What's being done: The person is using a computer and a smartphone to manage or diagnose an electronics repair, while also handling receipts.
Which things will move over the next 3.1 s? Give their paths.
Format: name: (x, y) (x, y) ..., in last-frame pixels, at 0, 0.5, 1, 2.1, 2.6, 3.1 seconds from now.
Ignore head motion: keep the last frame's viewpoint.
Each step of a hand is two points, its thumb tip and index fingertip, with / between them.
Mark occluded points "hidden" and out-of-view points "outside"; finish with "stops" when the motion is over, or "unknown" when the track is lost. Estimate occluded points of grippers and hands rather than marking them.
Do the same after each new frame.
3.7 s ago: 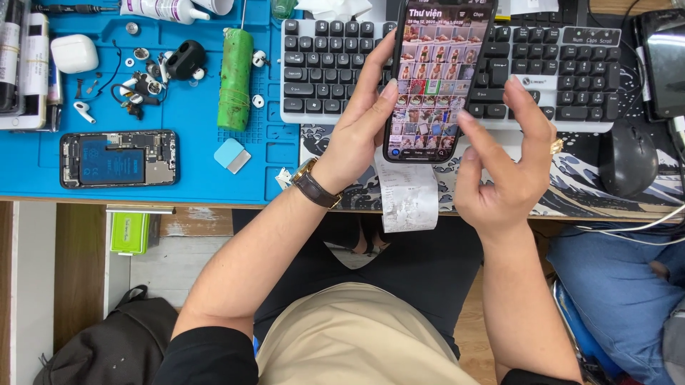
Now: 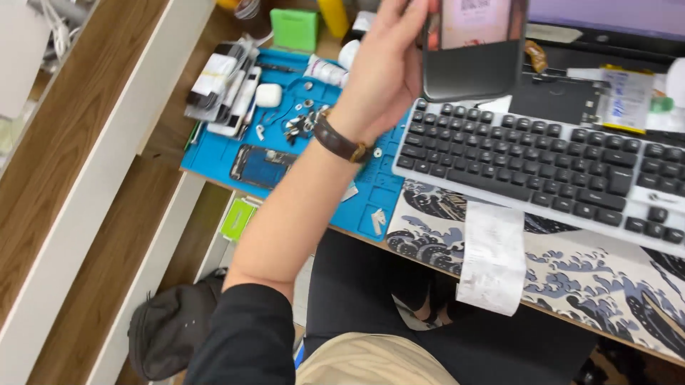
black smartphone with lit screen: (474, 38) (293, 15) outside (369, 32) stops
left hand: (421, 4)/outside outside outside (350, 178)/(345, 184) outside outside

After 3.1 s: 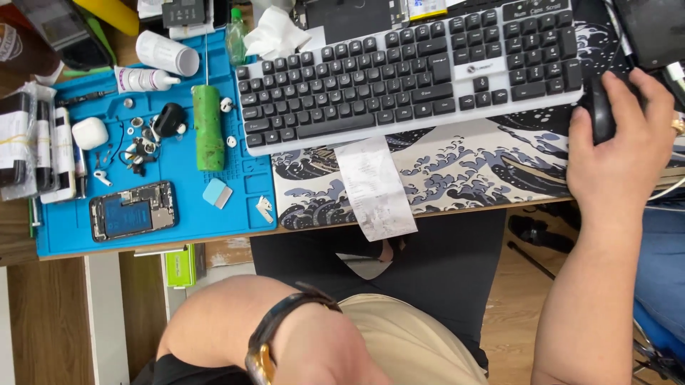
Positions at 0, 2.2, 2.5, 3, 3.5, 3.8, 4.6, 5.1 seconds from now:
black computer mouse: (601, 109) (587, 127) (591, 114) (594, 106) (591, 104) (603, 105) (595, 110) (591, 115)
left hand: (477, 343)/(401, 341) (309, 111)/(289, 85) (356, 101)/(333, 53) (365, 106)/(340, 57) (360, 103)/(336, 56) (351, 103)/(324, 63) stops
right hand: (585, 109)/(609, 76) (571, 126)/(580, 97) (573, 114)/(590, 81) (577, 108)/(598, 74) (574, 105)/(595, 71) (584, 107)/(617, 71) (578, 110)/(596, 80) (573, 118)/(597, 84)

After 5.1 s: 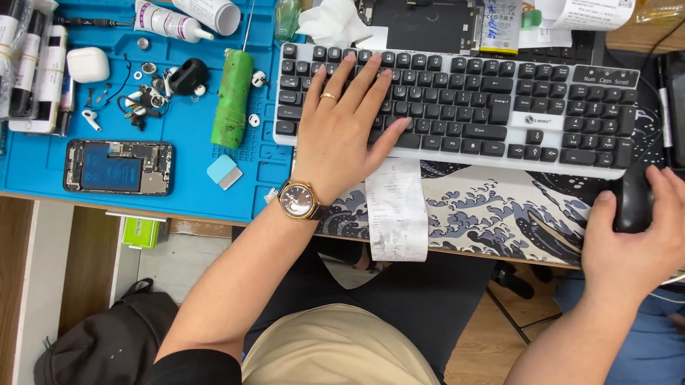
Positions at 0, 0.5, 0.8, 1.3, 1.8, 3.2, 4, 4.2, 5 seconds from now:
black computer mouse: (635, 198) (642, 199) (648, 198) (642, 197) (639, 198) hidden hidden (631, 226) (647, 206)
left hand: (406, 121)/(390, 71) (408, 118)/(393, 70) (411, 116)/(396, 70) (411, 115)/(397, 70) (409, 115)/(396, 69) (381, 238)/(377, 202) (388, 241)/(382, 202) (388, 243)/(383, 206) (402, 247)/(399, 209)
right hand: (614, 195)/(652, 171) (615, 196)/(657, 181) (625, 193)/(672, 173) (621, 194)/(653, 171) (619, 195)/(651, 172) unknown

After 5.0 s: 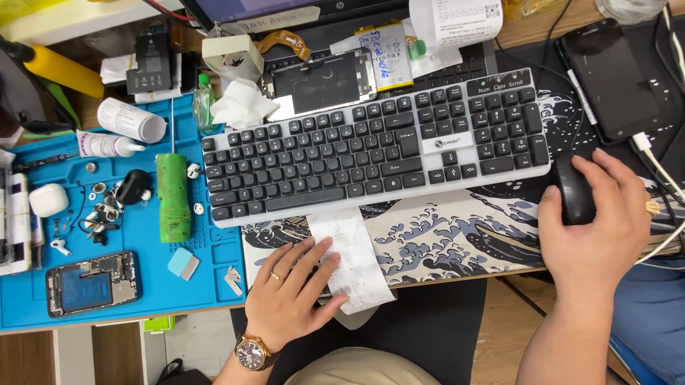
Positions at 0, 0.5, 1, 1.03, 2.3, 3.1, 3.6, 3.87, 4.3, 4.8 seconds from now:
black computer mouse: (576, 189) (577, 202) (582, 206) (583, 206) (581, 201) stops
right hand: (557, 189)/(577, 162) (557, 190)/(576, 163) (561, 195)/(592, 171) (561, 195)/(593, 172) (559, 186)/(580, 159) (561, 184)/(583, 156) (559, 186)/(578, 158) (560, 187)/(576, 160) (561, 189)/(577, 161) (562, 186)/(584, 158)

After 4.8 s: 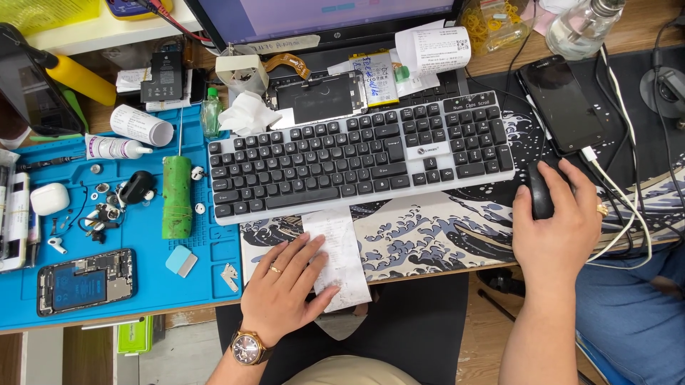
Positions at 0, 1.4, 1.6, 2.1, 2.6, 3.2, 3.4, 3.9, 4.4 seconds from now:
black computer mouse: (541, 189) (556, 187) (556, 187) (556, 187) (556, 187) (535, 182) (535, 184) (536, 185) (529, 188)
left hand: (340, 286)/(324, 257) (337, 283)/(324, 244) (329, 277)/(309, 222) (335, 265)/(309, 215) stops
right hand: (527, 189)/(543, 164) (462, 192)/(479, 167) (468, 193)/(483, 171) (469, 192)/(477, 169) (512, 182)/(533, 161) (528, 186)/(542, 163) (527, 186)/(540, 162) (528, 188)/(541, 164) (525, 191)/(536, 167)

